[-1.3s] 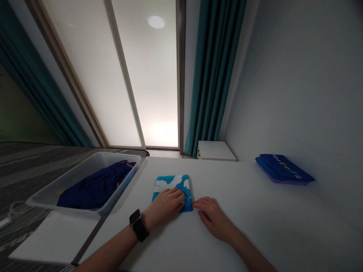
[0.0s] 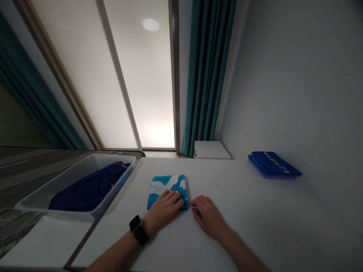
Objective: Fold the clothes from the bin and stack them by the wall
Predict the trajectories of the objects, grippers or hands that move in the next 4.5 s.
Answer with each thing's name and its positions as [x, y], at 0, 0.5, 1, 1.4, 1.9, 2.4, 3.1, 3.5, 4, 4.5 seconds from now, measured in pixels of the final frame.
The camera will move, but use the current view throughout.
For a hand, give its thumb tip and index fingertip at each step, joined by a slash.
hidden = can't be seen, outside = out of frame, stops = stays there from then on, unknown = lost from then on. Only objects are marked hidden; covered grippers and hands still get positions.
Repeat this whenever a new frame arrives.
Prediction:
folded light blue shirt with white print: [168, 192] [169, 193] [169, 193] [168, 193] [170, 193] [169, 194] [175, 196] [182, 199] stops
left hand: [179, 205]/[181, 205] [164, 208]/[173, 203] [154, 212]/[161, 207] [154, 210]/[158, 210] [173, 197]/[174, 181] [167, 196]/[163, 180] [169, 192]/[173, 177] [182, 206]/[186, 190] [167, 219]/[172, 212] [169, 211]/[168, 210]
right hand: [196, 210]/[191, 209] [191, 210]/[184, 206] [187, 199]/[180, 194] [169, 195]/[173, 179] [178, 192]/[177, 180] [176, 193]/[177, 180] [191, 187]/[187, 182] [197, 198]/[198, 202] [198, 220]/[192, 214] [196, 214]/[193, 216]

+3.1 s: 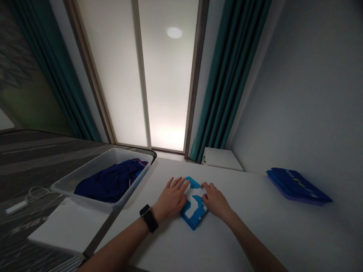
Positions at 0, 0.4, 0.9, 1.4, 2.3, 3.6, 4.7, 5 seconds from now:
folded light blue shirt with white print: [191, 201] [198, 205] stops
left hand: [186, 196]/[191, 181] [199, 213]/[202, 197] [184, 224]/[189, 217] [185, 216]/[184, 215] [179, 219]/[182, 220] [210, 228]/[208, 229] [184, 217]/[185, 220] [182, 208]/[185, 204]
right hand: [206, 194]/[202, 189] [213, 207]/[214, 211] [214, 231]/[208, 224] [214, 225]/[209, 226] [221, 232]/[213, 229] [217, 232]/[210, 226] [218, 231]/[215, 236] [221, 222]/[218, 227]

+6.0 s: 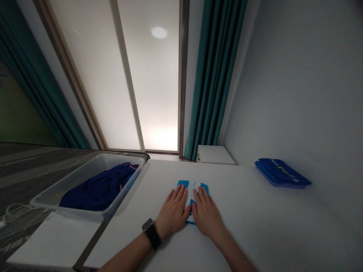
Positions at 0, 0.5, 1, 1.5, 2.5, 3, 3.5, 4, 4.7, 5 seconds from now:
folded light blue shirt with white print: [192, 202] [197, 207] [195, 209] [197, 209] [199, 212] [198, 211] [203, 199] [215, 201] [221, 201] [221, 201]
left hand: [190, 206]/[188, 190] [190, 206]/[195, 192] [192, 195]/[192, 182] [197, 210]/[195, 192] [194, 239]/[203, 219] [186, 232]/[197, 218] [190, 194]/[194, 191] [204, 207]/[204, 205] [209, 209]/[209, 202] [209, 214]/[209, 203]
right hand: [194, 204]/[193, 190] [194, 228]/[194, 206] [204, 209]/[198, 198] [198, 199]/[196, 188] [207, 208]/[200, 197] [199, 236]/[195, 218] [231, 205]/[212, 197] [225, 202]/[220, 197] [224, 186]/[225, 186] [222, 184]/[224, 184]

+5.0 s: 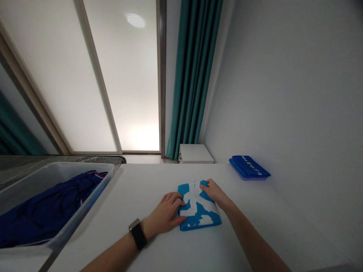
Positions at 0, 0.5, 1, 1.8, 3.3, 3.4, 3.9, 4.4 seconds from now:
folded light blue shirt with white print: [198, 204] [198, 204] [207, 195] [236, 197] [244, 166] [245, 166] [249, 162] [250, 161]
left hand: [185, 220]/[186, 208] [199, 182]/[198, 185] [200, 180]/[199, 183] [233, 187]/[227, 187] [241, 160]/[240, 160] [241, 160]/[239, 160] [241, 160]/[240, 159] [243, 158]/[241, 157]
right hand: [200, 186]/[202, 185] [202, 183]/[200, 184] [211, 177]/[209, 179] [243, 182]/[238, 184] [247, 156]/[247, 153] [247, 156]/[247, 153] [245, 177]/[245, 162] [254, 171]/[251, 157]

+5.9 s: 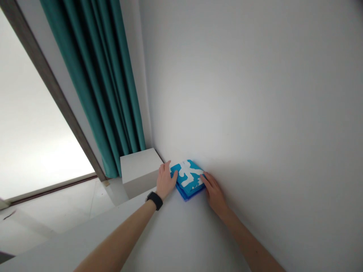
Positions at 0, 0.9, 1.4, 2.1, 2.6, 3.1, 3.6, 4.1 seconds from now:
left hand: [179, 170]/[174, 163] [194, 192]/[196, 179] [186, 182]/[176, 172] [186, 191]/[177, 178] [193, 181]/[187, 167] [198, 188]/[187, 170] [193, 182]/[186, 170] [184, 183]/[175, 172]
right hand: [209, 187]/[200, 175] [193, 170]/[187, 163] [188, 173]/[190, 164] [180, 178]/[179, 167] [190, 171]/[185, 165] [190, 172]/[188, 165] [212, 197]/[208, 188] [209, 196]/[206, 187]

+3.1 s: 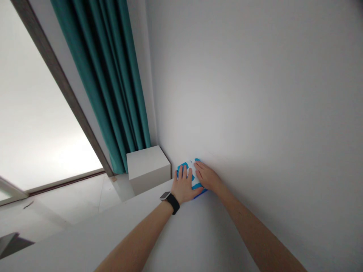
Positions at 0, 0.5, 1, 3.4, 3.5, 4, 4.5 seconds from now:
left hand: [204, 188]/[193, 169] [199, 182]/[192, 169] [189, 182]/[181, 171] [181, 174]/[175, 168] [179, 175]/[173, 169] [197, 195]/[198, 181] [192, 200]/[198, 185]
right hand: [196, 171]/[193, 164] [218, 197]/[214, 188] [216, 197]/[212, 187] [208, 186]/[217, 181] [210, 189]/[218, 183] [205, 192]/[202, 180] [211, 189]/[210, 176]

